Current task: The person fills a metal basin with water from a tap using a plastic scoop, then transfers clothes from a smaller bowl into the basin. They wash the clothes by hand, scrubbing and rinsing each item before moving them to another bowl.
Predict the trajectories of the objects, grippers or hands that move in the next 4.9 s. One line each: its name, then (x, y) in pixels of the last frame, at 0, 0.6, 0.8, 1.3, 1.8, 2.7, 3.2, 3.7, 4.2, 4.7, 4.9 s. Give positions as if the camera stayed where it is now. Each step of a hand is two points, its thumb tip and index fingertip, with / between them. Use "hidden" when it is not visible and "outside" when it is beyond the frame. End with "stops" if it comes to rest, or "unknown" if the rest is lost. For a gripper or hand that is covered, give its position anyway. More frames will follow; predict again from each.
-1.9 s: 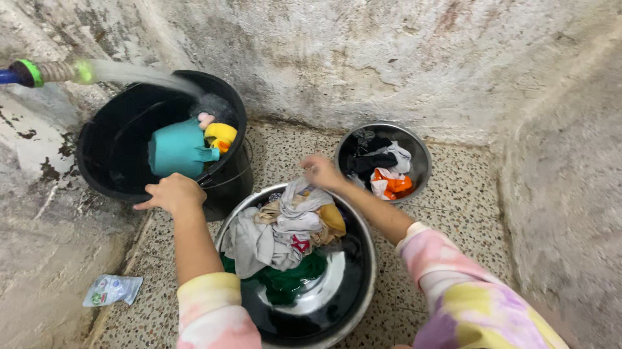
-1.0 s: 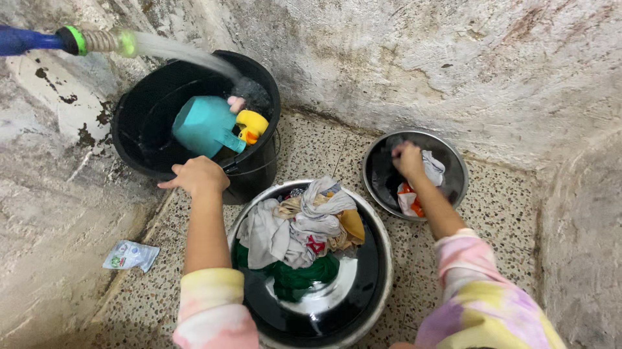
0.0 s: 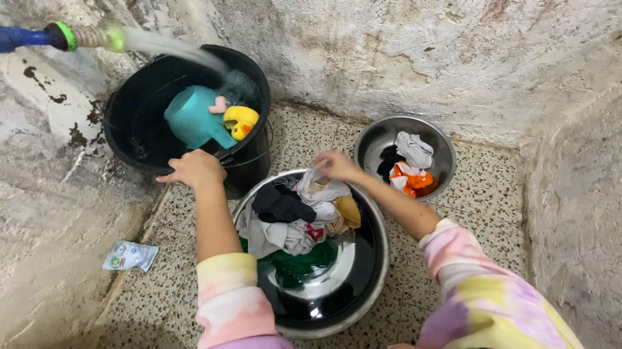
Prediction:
small steel bowl: (405, 158) (405, 158) (405, 158) (405, 158) (405, 158) (405, 158) (405, 158) (405, 158) (408, 161) (412, 117) (399, 117)
pink and orange cloth: (411, 180) (411, 180) (411, 181) (427, 140) (360, 197) (324, 206) (325, 201) (331, 205) (316, 199) (324, 209) (324, 209)
black sock: (389, 162) (389, 162) (390, 160) (408, 124) (340, 139) (283, 180) (283, 181) (285, 182) (301, 188) stops
light grey sock: (415, 149) (415, 149) (417, 152) (389, 165) (344, 185) stops
left hand: (213, 172)/(197, 163) (215, 177)/(196, 163) (214, 176)/(195, 164) (214, 174)/(197, 162) (214, 169)/(204, 164) (333, 199)/(327, 178) (332, 201)/(326, 177) (329, 205)/(322, 183) (344, 199)/(344, 192) (350, 211)/(355, 201) (349, 215)/(356, 203)
right hand: (321, 172)/(315, 164) (392, 186)/(385, 160) (390, 178)/(388, 164) (420, 128)/(426, 115) (358, 142)/(363, 122) (339, 215)/(346, 212) (334, 246)/(335, 257) (421, 160)/(447, 151) (424, 185)/(423, 186) (461, 152)/(471, 119) (453, 151)/(457, 120)

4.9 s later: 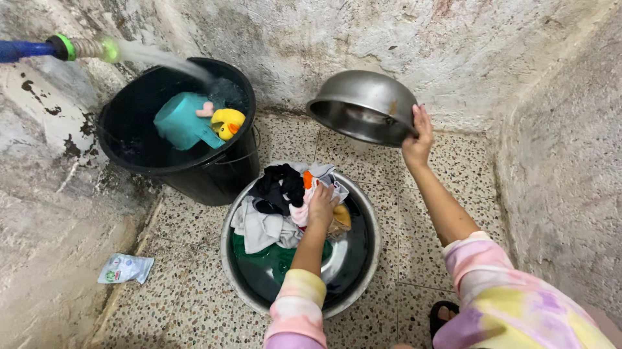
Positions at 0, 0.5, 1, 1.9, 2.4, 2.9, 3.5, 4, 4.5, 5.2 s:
small steel bowl: (363, 108) (401, 132) (403, 147) (396, 150) (394, 157) stops
pink and orange cloth: (304, 197) (304, 197) (304, 197) (304, 197) (304, 197) (308, 200) (329, 278) (335, 264) (324, 247) (322, 245)
black sock: (283, 181) (283, 181) (283, 181) (283, 181) (287, 184) (284, 194) (295, 295) (304, 295) (294, 258) (322, 288)
left hand: (332, 208)/(337, 197) (332, 210)/(338, 199) (332, 209)/(337, 199) (332, 207)/(337, 194) (296, 189)/(291, 171) (277, 170)/(273, 165) (301, 272)/(299, 271) (305, 292)/(301, 275) (303, 267)/(309, 231) (313, 293)/(317, 272)
right hand: (416, 135)/(414, 106) (397, 173)/(406, 163) (393, 176)/(399, 169) (388, 174)/(392, 174) (392, 166)/(413, 167) (307, 184)/(307, 179) (309, 259)/(309, 257) (321, 267)/(316, 254) (340, 245)/(321, 235) (323, 277)/(304, 276)

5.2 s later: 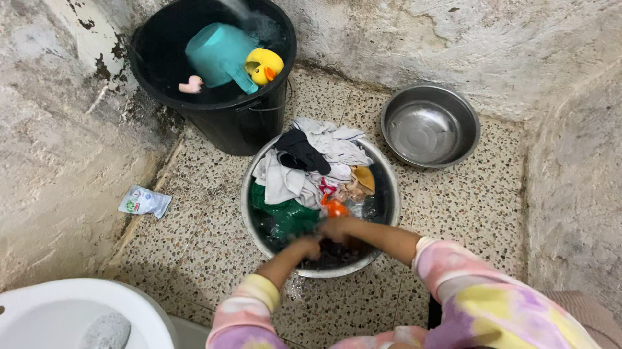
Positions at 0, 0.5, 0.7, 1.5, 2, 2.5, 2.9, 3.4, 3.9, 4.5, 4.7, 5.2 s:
pink and orange cloth: (334, 209) (339, 218) (342, 188) (331, 213) (338, 193) (317, 205) (318, 220) (323, 216) (301, 178) (298, 182) (303, 176) (383, 119)
black sock: (328, 249) (313, 225) (315, 203) (331, 247) (325, 229) (321, 225) hidden hidden hidden hidden hidden hidden
left hand: (317, 253)/(324, 235) (315, 208)/(316, 204) (323, 187)/(323, 180) (320, 258)/(318, 236) (300, 219)/(308, 218) (301, 220)/(307, 220) (309, 232)/(307, 220) (313, 197)/(319, 192) (278, 165)/(306, 155) (280, 163)/(289, 166) (290, 170)/(294, 170) (323, 202)/(322, 196)
right hand: (331, 239)/(312, 235) (341, 209)/(325, 199) (351, 189)/(333, 162) (338, 235)/(324, 238) (348, 206)/(339, 206) (336, 207)/(322, 210) (327, 253)/(314, 235) (316, 214)/(319, 215) (289, 151)/(298, 145) (280, 179)/(290, 178) (294, 174)/(298, 178) (397, 99)/(398, 106)

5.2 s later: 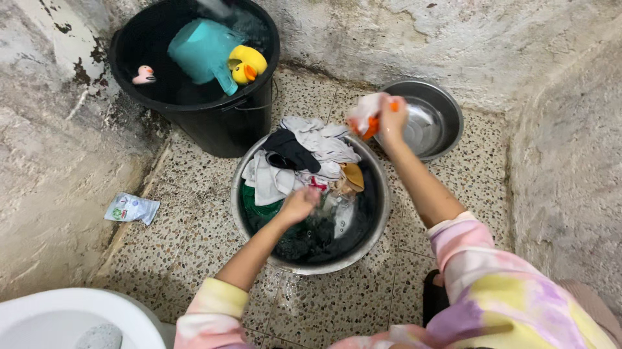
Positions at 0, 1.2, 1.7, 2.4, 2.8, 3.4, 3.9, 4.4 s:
pink and orange cloth: (370, 114) (394, 138) stops
left hand: (315, 199)/(314, 194) (256, 152)/(260, 152) (62, 8)/outside outside outside (269, 173)/(267, 168) (281, 227)/(285, 219) (308, 242)/(317, 221)
right hand: (383, 94)/(384, 101) (224, 112)/(206, 77) (217, 105)/(188, 88) (217, 108)/(190, 91) (220, 109)/(192, 93) (276, 212)/(274, 205) (301, 230)/(302, 215) (308, 212)/(313, 204)

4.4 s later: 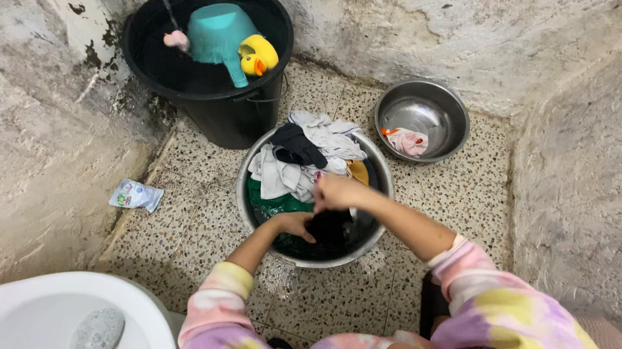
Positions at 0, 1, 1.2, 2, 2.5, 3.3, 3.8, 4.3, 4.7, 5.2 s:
black sock: (328, 225) (307, 238) (307, 224) (280, 176) (299, 183) (396, 144) stops
dark grey sock: (297, 145) (297, 145) (297, 145) (297, 145) (297, 145) (293, 147) (294, 121) (310, 234) (308, 232) (292, 178)
left hand: (314, 241)/(323, 221) (305, 221)/(311, 221) (297, 196)/(306, 195) (266, 161)/(285, 162) (284, 161)/(294, 159) (277, 164)/(272, 149) (286, 155)/(270, 130) (300, 234)/(303, 229) (306, 226)/(309, 225) (291, 188)/(308, 199)
right hand: (318, 212)/(323, 204) (321, 236)/(315, 228) (301, 214)/(292, 205) (268, 180)/(276, 172) (292, 152)/(294, 153) (319, 164)/(322, 153) (307, 109)/(302, 103) (313, 223)/(304, 225) (311, 225)/(306, 222) (288, 175)/(285, 168)

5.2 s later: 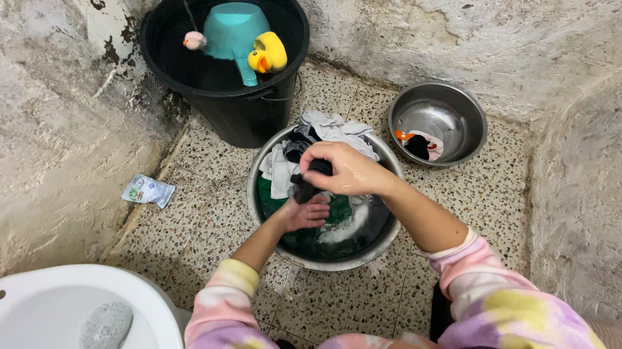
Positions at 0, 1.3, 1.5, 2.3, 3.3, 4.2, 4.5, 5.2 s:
dark grey sock: (312, 180) (327, 175) (332, 167) (401, 126) (411, 140) stops
black and grey cloth: (299, 142) (299, 142) (299, 142) (299, 142) (308, 125) (333, 240) (333, 241) (326, 208)
left hand: (305, 190)/(322, 201) (319, 167)/(323, 165) (290, 149)/(295, 148) (288, 160)/(290, 162) (277, 107)/(285, 100) (320, 247)/(315, 239) (323, 245)/(319, 241) (307, 217)/(311, 211)
right hand: (311, 178)/(307, 171) (320, 159)/(312, 153) (319, 158)/(312, 158) (391, 126)/(397, 124) (340, 95)/(339, 91) (347, 246)/(336, 231) (346, 241)/(341, 232) (349, 204)/(330, 196)

